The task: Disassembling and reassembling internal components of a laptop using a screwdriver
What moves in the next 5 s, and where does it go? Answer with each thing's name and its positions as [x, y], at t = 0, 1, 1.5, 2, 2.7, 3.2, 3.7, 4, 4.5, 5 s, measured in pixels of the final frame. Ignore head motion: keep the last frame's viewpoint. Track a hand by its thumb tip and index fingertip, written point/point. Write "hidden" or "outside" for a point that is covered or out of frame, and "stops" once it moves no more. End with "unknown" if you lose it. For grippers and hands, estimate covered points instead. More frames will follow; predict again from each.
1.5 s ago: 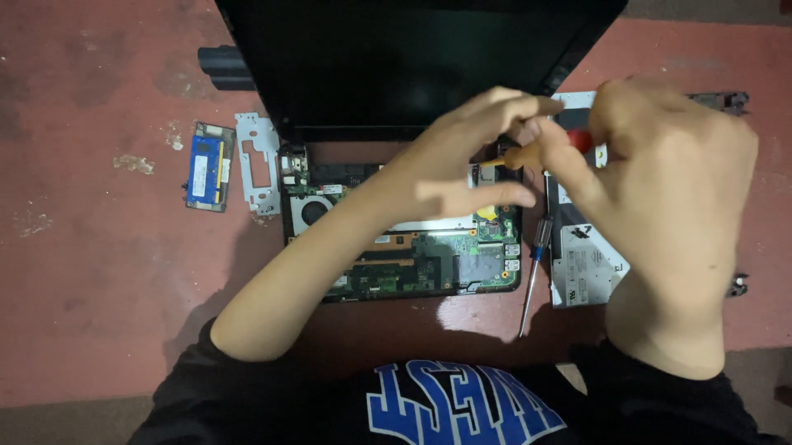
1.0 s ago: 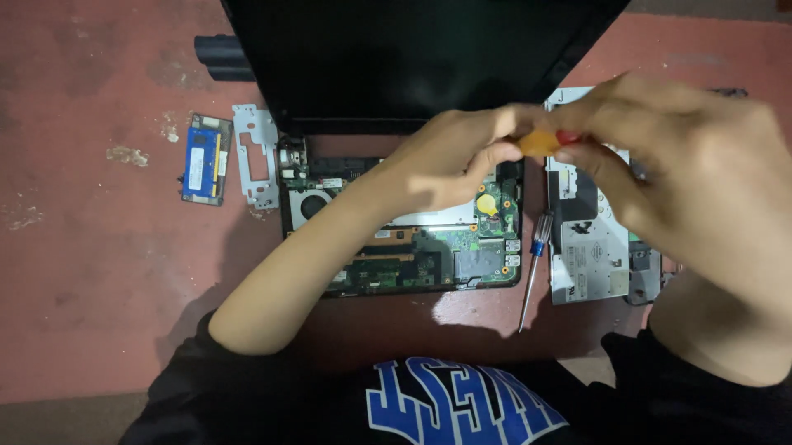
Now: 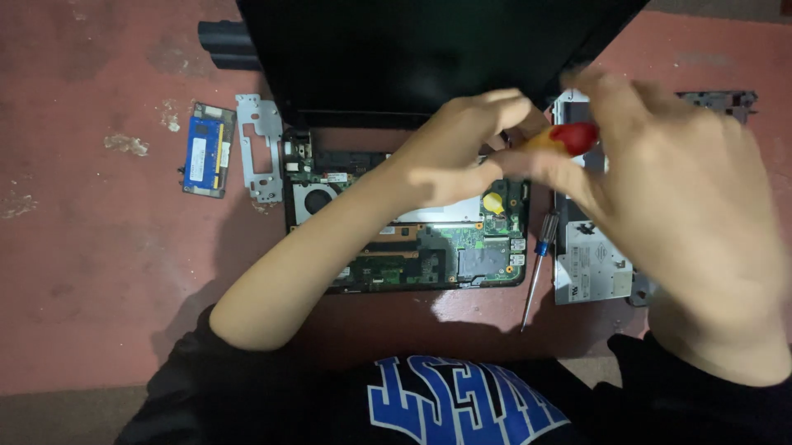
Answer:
yellow screwdriver with red cap: [551, 142] [559, 143] [507, 202] [468, 215] [456, 221] [424, 204] [424, 185] [405, 185] [408, 193] [415, 199]
left hand: [515, 162]/[532, 147] [467, 149]/[494, 108] [379, 223]/[378, 193] [379, 223]/[372, 189] [379, 225]/[369, 191] [346, 200]/[362, 176] [411, 208]/[423, 180] [355, 228]/[422, 144] [361, 205]/[421, 151] [401, 206]/[430, 190]
right hand: [512, 173]/[588, 84] [535, 148]/[592, 127] [486, 189]/[582, 171] [429, 208]/[475, 205] [416, 218]/[458, 215] [433, 225]/[426, 187] [393, 245]/[431, 130] [385, 197]/[443, 172] [417, 213]/[402, 175] [465, 220]/[399, 200]

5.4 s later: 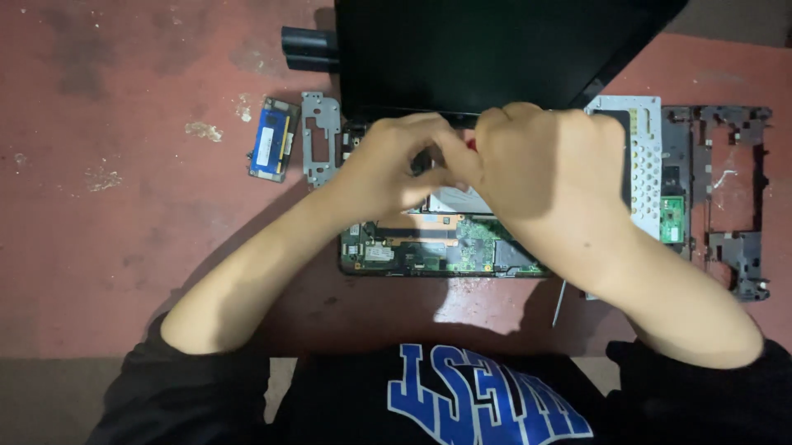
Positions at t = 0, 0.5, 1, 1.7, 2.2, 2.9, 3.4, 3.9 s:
yellow screwdriver with red cap: [471, 146] [615, 197] [559, 282] stops
dark laptop palmrest frame: [708, 200] [708, 200] [708, 200] [704, 198] [723, 199] [615, 215] [460, 198] [449, 193]
left hand: [464, 184]/[465, 167] [463, 228]/[463, 164] [457, 240]/[460, 152] [447, 240]/[459, 150] [457, 241]/[448, 151] [329, 161]/[319, 130] [311, 207]/[291, 105] [331, 202]/[291, 70]
right hand: [435, 127]/[510, 169] [595, 188]/[655, 151] [555, 257]/[561, 224] [705, 211]/[717, 207] [732, 217]/[734, 200] [625, 250]/[630, 224] [468, 212]/[465, 204] [472, 213]/[462, 196]

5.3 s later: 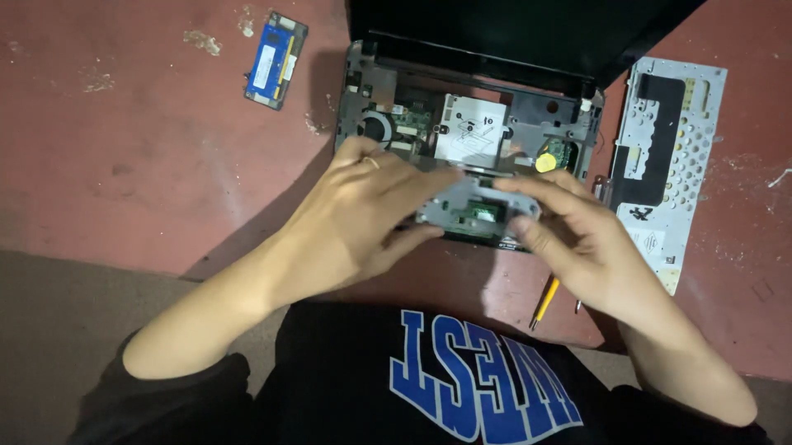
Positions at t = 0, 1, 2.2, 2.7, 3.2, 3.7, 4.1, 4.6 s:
left hand: [441, 236]/[459, 176] [425, 224]/[430, 185] [423, 221]/[426, 184] [423, 221]/[426, 182] [419, 226]/[424, 183] [414, 220]/[421, 182] [417, 218]/[423, 182] [409, 221]/[406, 173]
right hand: [519, 230]/[503, 184] [497, 240]/[504, 198] [511, 231]/[516, 198] [510, 229]/[513, 202] [511, 230]/[513, 203] [504, 228]/[509, 201] [509, 228]/[516, 195] [553, 254]/[590, 194]

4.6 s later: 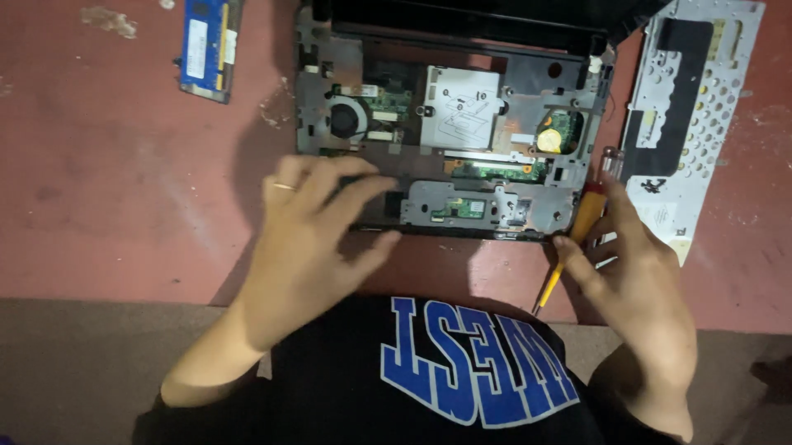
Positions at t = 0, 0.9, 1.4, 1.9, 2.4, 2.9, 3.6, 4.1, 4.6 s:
yellow screwdriver with red cap: [582, 229] [686, 250] [666, 322] [656, 340] [594, 233] [537, 221] [514, 218] [513, 225] [515, 209]
left hand: [399, 233]/[390, 180] [378, 213]/[386, 211] [428, 240]/[445, 240] [435, 239]/[444, 236] [440, 226]/[432, 202] [439, 234]/[432, 202] [466, 254]/[477, 153] [495, 219]/[529, 193] [497, 218]/[514, 196]
right hand: [559, 247]/[599, 175] [655, 250]/outside [621, 291]/outside [610, 313]/outside [559, 221]/[672, 242] [514, 225]/[579, 221] [504, 237]/[567, 207] [577, 284]/[528, 253] [502, 269]/[581, 144]

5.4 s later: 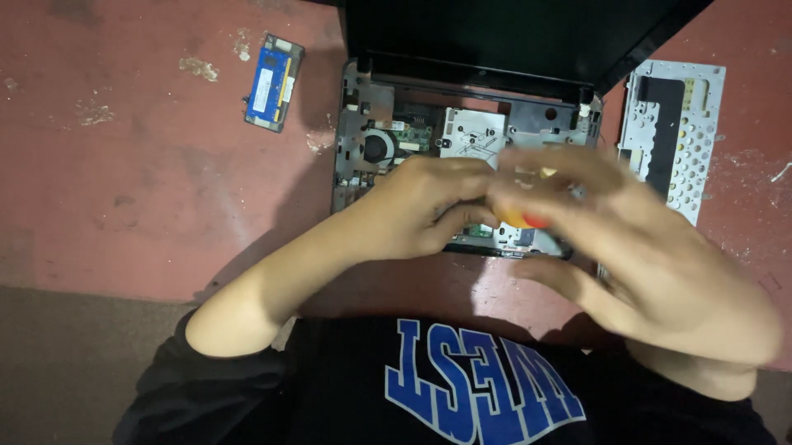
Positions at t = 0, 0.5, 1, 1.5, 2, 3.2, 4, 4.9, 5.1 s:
yellow screwdriver with red cap: [514, 218] [496, 229] [496, 210] [511, 231] [628, 292] [649, 293] [601, 230] [580, 203] [571, 217]
left hand: [493, 217]/[508, 206] [470, 233]/[493, 204] [451, 211]/[462, 183] [380, 195]/[386, 197] [431, 228]/[439, 223] [489, 232]/[491, 221] [490, 235]/[482, 199] [571, 232]/[572, 200] [543, 227]/[584, 214]
right hand: [525, 274]/[494, 192] [451, 240]/[505, 203] [520, 240]/[506, 209] [485, 228]/[537, 218] [616, 273]/[698, 285] [623, 283]/outside [568, 234]/[627, 242] [583, 272]/[623, 154] [629, 262]/[589, 213]

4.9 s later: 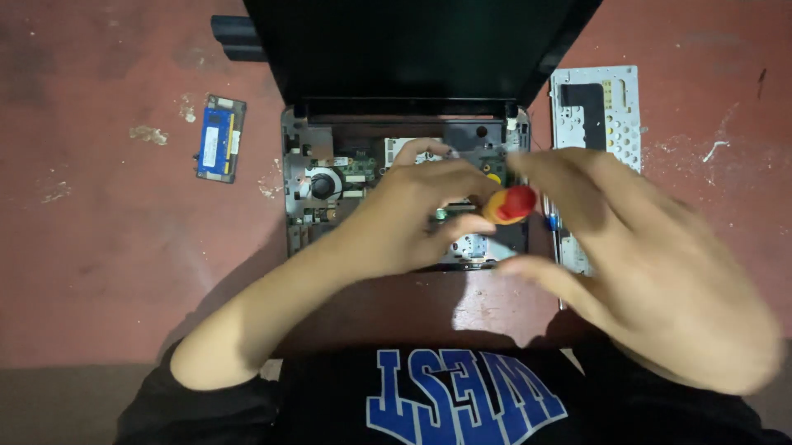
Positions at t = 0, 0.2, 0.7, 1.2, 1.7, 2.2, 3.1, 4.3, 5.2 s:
yellow screwdriver with red cap: [502, 208] [494, 222] [510, 245] [514, 233] [514, 235] [510, 234] [504, 231] [556, 253] [537, 304]
left hand: [496, 237]/[499, 206] [479, 234]/[511, 217] [494, 256]/[510, 237] [500, 261]/[524, 201] [499, 272]/[524, 224] [490, 228]/[502, 228] [411, 226]/[413, 201] [353, 238]/[355, 234] [373, 260]/[376, 256]
right hand: [510, 272]/[524, 160] [549, 257]/[496, 218] [541, 275]/[614, 268] [479, 243]/[581, 244] [509, 268]/[533, 223] [538, 248]/[489, 212] [515, 251]/[504, 211] [559, 264]/[613, 246] [538, 308]/[596, 305]

